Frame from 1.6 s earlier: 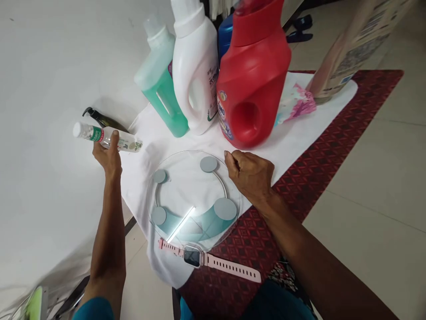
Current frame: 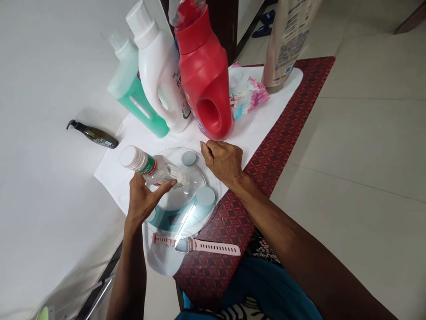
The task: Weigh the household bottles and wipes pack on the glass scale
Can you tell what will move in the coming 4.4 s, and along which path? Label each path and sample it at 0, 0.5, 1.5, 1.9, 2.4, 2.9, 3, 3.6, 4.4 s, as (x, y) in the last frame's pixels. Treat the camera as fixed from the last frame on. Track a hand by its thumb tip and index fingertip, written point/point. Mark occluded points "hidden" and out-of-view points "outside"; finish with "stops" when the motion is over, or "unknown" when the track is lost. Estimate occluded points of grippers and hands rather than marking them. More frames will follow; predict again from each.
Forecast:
small clear water bottle: (158, 172) (154, 133) (181, 120) stops
dark green pump bottle: (97, 135) (97, 135) (97, 135) (97, 135) (97, 136) (91, 151) (97, 156) (155, 172) (155, 172)
left hand: (176, 180)/(162, 167) (181, 135)/(160, 122) (196, 124)/(168, 111) (109, 137)/(82, 138) (105, 135)/(91, 137) (105, 151)/(85, 149) (113, 160)/(94, 155) (172, 183)/(149, 163) (177, 188)/(153, 166)
right hand: (201, 142)/(205, 154) (205, 139)/(207, 151) (198, 152)/(204, 163) (198, 150)/(209, 162) (200, 147)/(213, 160) (200, 147)/(210, 159) (201, 147)/(209, 159) stops

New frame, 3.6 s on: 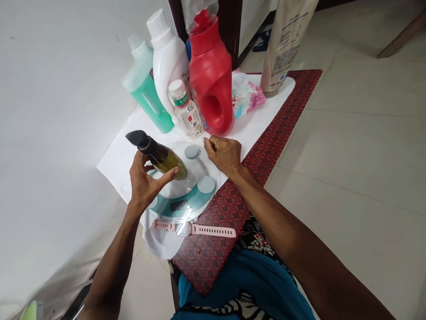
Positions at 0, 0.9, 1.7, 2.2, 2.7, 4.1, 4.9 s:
dark green pump bottle: (163, 157) (162, 158) (155, 119) (159, 117) (160, 122) stops
red detergent jug: (211, 78) (211, 78) (211, 78) (211, 78) (211, 78) (207, 102) (149, 160)
left hand: (178, 167)/(158, 149) (182, 173)/(161, 152) (168, 124)/(150, 118) (175, 122)/(152, 116) (128, 150)/(130, 153) (134, 158)/(138, 164) (137, 160)/(139, 165)
right hand: (204, 139)/(208, 150) (204, 139)/(208, 150) (203, 138)/(207, 149) (202, 138)/(206, 148) (203, 141)/(207, 151) (203, 106)/(216, 115) (151, 173)/(182, 186)

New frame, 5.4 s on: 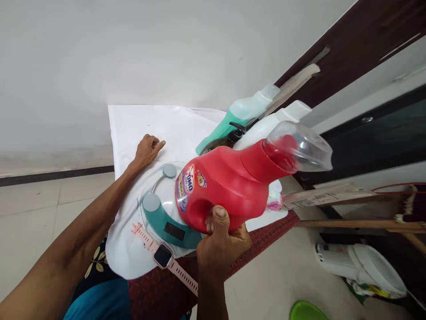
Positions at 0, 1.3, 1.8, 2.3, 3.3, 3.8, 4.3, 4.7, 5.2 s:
small clear water bottle: (242, 163) (242, 163) (242, 163) (242, 163) (242, 163) (242, 163) (250, 160) (265, 173) (224, 185)
red detergent jug: (230, 184) (258, 205) (261, 216) (220, 174) (161, 78) (207, 101) stops
left hand: (163, 142)/(159, 146) (246, 234)/(221, 234) (251, 230)/(226, 231) (211, 162)/(166, 180) (157, 61)/(147, 86) (225, 150)/(214, 136) (249, 169)/(247, 152) (262, 180)/(251, 157) (220, 191)/(208, 165)
right hand: (214, 205)/(216, 215) (244, 223)/(226, 227) (245, 223)/(226, 224) (244, 221)/(227, 228) (241, 214)/(228, 228) (268, 203)/(253, 211) (251, 182)/(246, 190) (249, 181)/(243, 187) (244, 181)/(241, 190)

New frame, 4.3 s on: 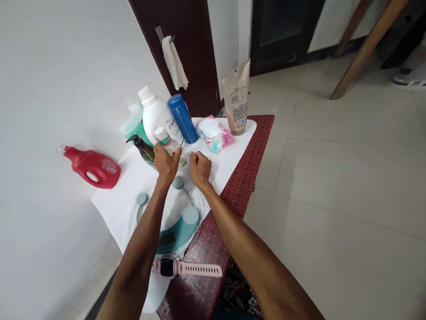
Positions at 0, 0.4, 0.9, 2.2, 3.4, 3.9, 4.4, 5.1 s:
small clear water bottle: (170, 147) (157, 156) (141, 189) (108, 174) (110, 162) stops
dark green pump bottle: (144, 150) (144, 150) (144, 150) (144, 150) (149, 154) (132, 179) (137, 192) (132, 191)
left hand: (180, 150)/(165, 145) (169, 158)/(152, 154) (156, 191)/(138, 184) (120, 177)/(108, 178) (163, 153)/(148, 155) (147, 180)/(138, 179) (154, 200)/(140, 188) (156, 197)/(139, 191)

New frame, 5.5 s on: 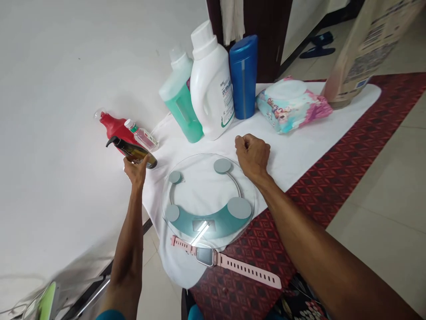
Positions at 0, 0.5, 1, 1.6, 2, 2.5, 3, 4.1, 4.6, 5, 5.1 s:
dark green pump bottle: (134, 153) (134, 144) stops
translucent bottle of green cleaner: (181, 98) (181, 98) (181, 98) (191, 91) (176, 112) (178, 166) (166, 164) (150, 118) (149, 112) (147, 114) (146, 114)
left hand: (149, 155)/(134, 158) (148, 148)/(132, 149) (150, 137)/(129, 138) (179, 89)/(176, 104) (151, 109)/(146, 133) (153, 182)/(146, 205) (99, 210)/(132, 207) (133, 112)/(139, 131) (134, 103)/(138, 113) unknown

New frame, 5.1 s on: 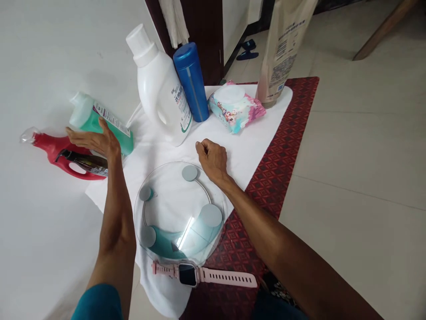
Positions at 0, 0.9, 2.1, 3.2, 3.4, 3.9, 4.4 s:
white detergent jug: (162, 91) (107, 111) (121, 197) (79, 175) (80, 170) (80, 165) (80, 165)

